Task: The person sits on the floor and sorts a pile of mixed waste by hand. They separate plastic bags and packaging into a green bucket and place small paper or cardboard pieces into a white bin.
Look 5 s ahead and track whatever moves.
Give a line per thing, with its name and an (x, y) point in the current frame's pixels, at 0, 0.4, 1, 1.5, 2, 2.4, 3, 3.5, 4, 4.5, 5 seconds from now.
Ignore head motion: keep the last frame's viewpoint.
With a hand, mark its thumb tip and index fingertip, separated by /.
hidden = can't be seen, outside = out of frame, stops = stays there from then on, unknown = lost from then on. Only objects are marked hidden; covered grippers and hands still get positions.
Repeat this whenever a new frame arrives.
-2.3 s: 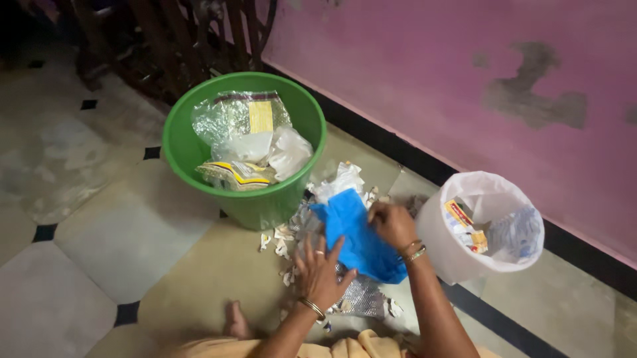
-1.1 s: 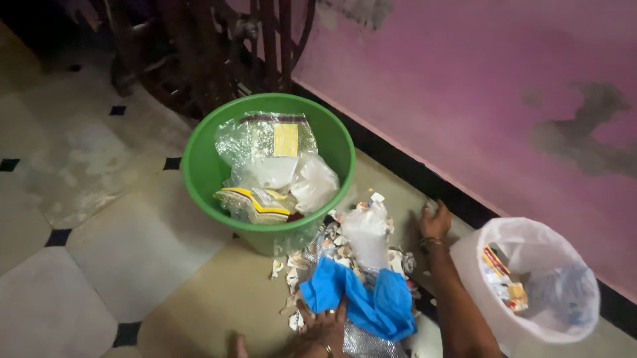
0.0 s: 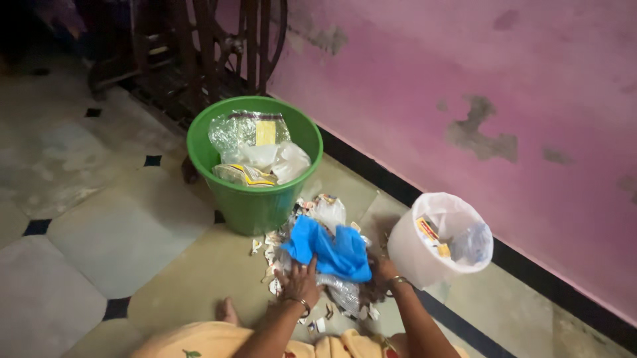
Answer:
blue plastic bag: (328, 249) (328, 249) (328, 249) (342, 240) (297, 252) (322, 271) (333, 251) (261, 159) (249, 187) hidden hidden
silvery bubble wrap: (341, 292) (334, 285) (336, 276) (337, 287) stops
left hand: (326, 288)/(313, 254) (323, 280)/(314, 244) (323, 277)/(314, 250) (322, 284)/(318, 261) (305, 253)/(285, 231) (306, 268)/(308, 259) (319, 255)/(331, 240) (271, 219)/(259, 192) (261, 217)/(249, 190) (264, 213)/(248, 185) (264, 213)/(248, 184)
right hand: (363, 269)/(363, 253) (352, 298)/(360, 281) (326, 307)/(318, 296) (357, 267)/(366, 251) (322, 286)/(320, 281) (322, 278)/(328, 243) (345, 257)/(344, 242) (278, 177)/(270, 164) (255, 177)/(260, 179) (266, 182)/(278, 186) (264, 184)/(277, 189)

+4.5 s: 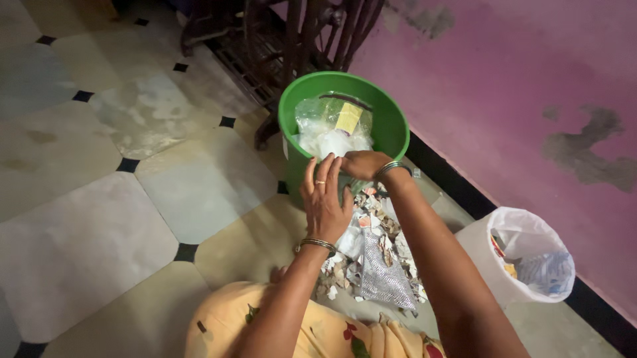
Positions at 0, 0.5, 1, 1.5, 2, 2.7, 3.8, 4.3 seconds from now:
handful of torn paper scraps: hidden hidden hidden hidden hidden (413, 250) (417, 251) (462, 231)
left hand: (345, 190)/(338, 158) (345, 190)/(338, 157) (343, 190)/(337, 158) (343, 191)/(338, 159) (292, 182)/(289, 161) (325, 205)/(321, 199) (394, 272)/(399, 247) (413, 276)/(420, 249)
right hand: (342, 160)/(350, 167) (341, 161)/(349, 170) (340, 161)/(350, 169) (339, 160)/(343, 167) (365, 188)/(369, 183) (326, 293)/(312, 281) (403, 260)/(420, 236) (455, 238)/(467, 228)

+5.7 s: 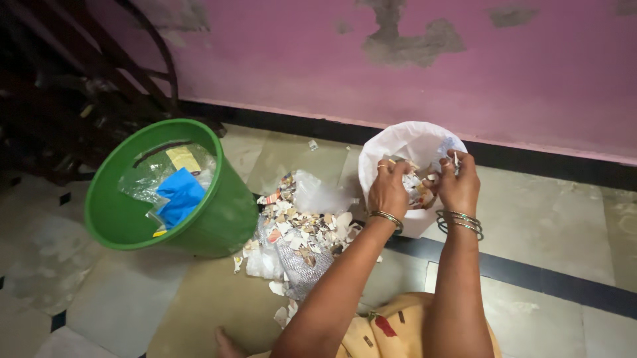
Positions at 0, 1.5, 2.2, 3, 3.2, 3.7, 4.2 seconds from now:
handful of torn paper scraps: (422, 182) (415, 181) (415, 182) (415, 180) (412, 182) (395, 178) (395, 178)
handful of torn paper scraps: hidden hidden hidden hidden hidden (357, 254) (333, 232)
left hand: (399, 181)/(408, 169) (401, 178)/(403, 174) (400, 179)/(404, 172) (400, 184)/(407, 168) (400, 176)/(401, 157) (327, 210)/(331, 198) (329, 246)/(330, 223)
right hand: (444, 162)/(448, 154) (439, 171)/(427, 162) (435, 172)/(429, 160) (424, 170)/(431, 158) (423, 163)/(429, 152) (351, 237)/(346, 211) (340, 256)/(336, 218)

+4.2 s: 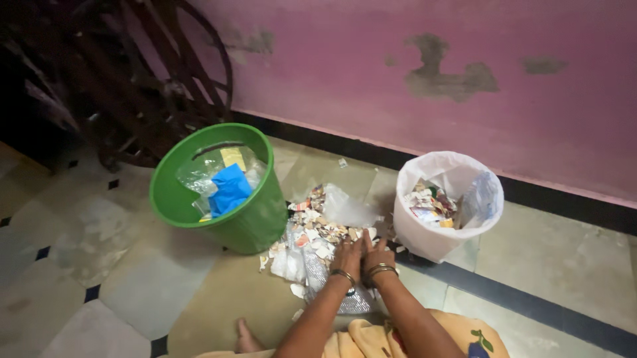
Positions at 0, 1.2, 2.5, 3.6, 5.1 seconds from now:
handful of torn paper scraps: (362, 246) (361, 220) (444, 201) (445, 200) (449, 197)
left hand: (356, 259)/(360, 237) (356, 226)/(352, 215) (428, 198)/(435, 189) stops
right hand: (366, 271)/(365, 233) (390, 212)/(384, 205) (461, 196)/(457, 190) (457, 196)/(458, 180) (469, 187)/(468, 176)

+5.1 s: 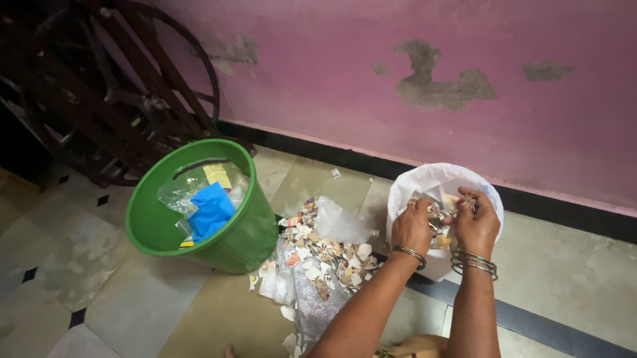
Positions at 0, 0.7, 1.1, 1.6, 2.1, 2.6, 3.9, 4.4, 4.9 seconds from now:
translucent white plastic bag: (340, 222) (340, 222) (340, 222) (340, 222) (340, 222) (343, 220) (285, 292) (261, 303) (259, 293)
handful of torn paper scraps: (443, 211) (442, 215) (444, 217) (447, 212) (425, 217) stops
left hand: (422, 215)/(429, 201) (421, 214)/(428, 202) (420, 213)/(427, 202) (427, 214)/(434, 204) (365, 257)/(357, 218) (343, 226)/(341, 223) (300, 312)/(259, 273) (281, 295)/(270, 280) (274, 300)/(232, 272)
right hand: (463, 202)/(461, 190) (470, 211)/(463, 189) (468, 210)/(468, 189) (472, 196)/(476, 190) (469, 192)/(468, 184) (392, 201)/(388, 193) (319, 280)/(323, 262) (308, 295)/(315, 262) (318, 281)/(323, 269)

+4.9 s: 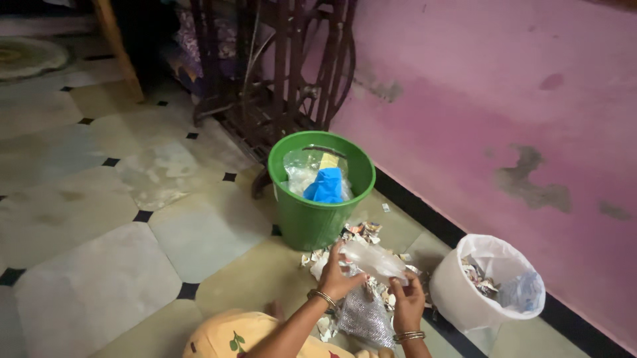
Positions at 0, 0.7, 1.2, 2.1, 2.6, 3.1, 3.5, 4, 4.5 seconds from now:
translucent white plastic bag: (374, 262) (351, 171) (310, 169) (296, 179) (291, 176) stops
silvery bubble wrap: (364, 319) (364, 319) (364, 319) (364, 319) (364, 319) (364, 319) (361, 304) (383, 295) (378, 299)
left hand: (367, 275)/(342, 238) (307, 219)/(295, 198) (305, 222)/(298, 196) (308, 221)/(301, 196) (308, 221)/(301, 195) (338, 251)/(337, 240) (354, 303)/(352, 295) (365, 289)/(360, 264) (373, 293)/(378, 276)
right hand: (392, 280)/(398, 274) (360, 191)/(370, 188) (322, 176)/(333, 176) (314, 178)/(313, 173) (320, 177)/(319, 171) (375, 239)/(374, 240) (362, 327)/(365, 288) (408, 283)/(406, 278) (384, 295)/(384, 275)

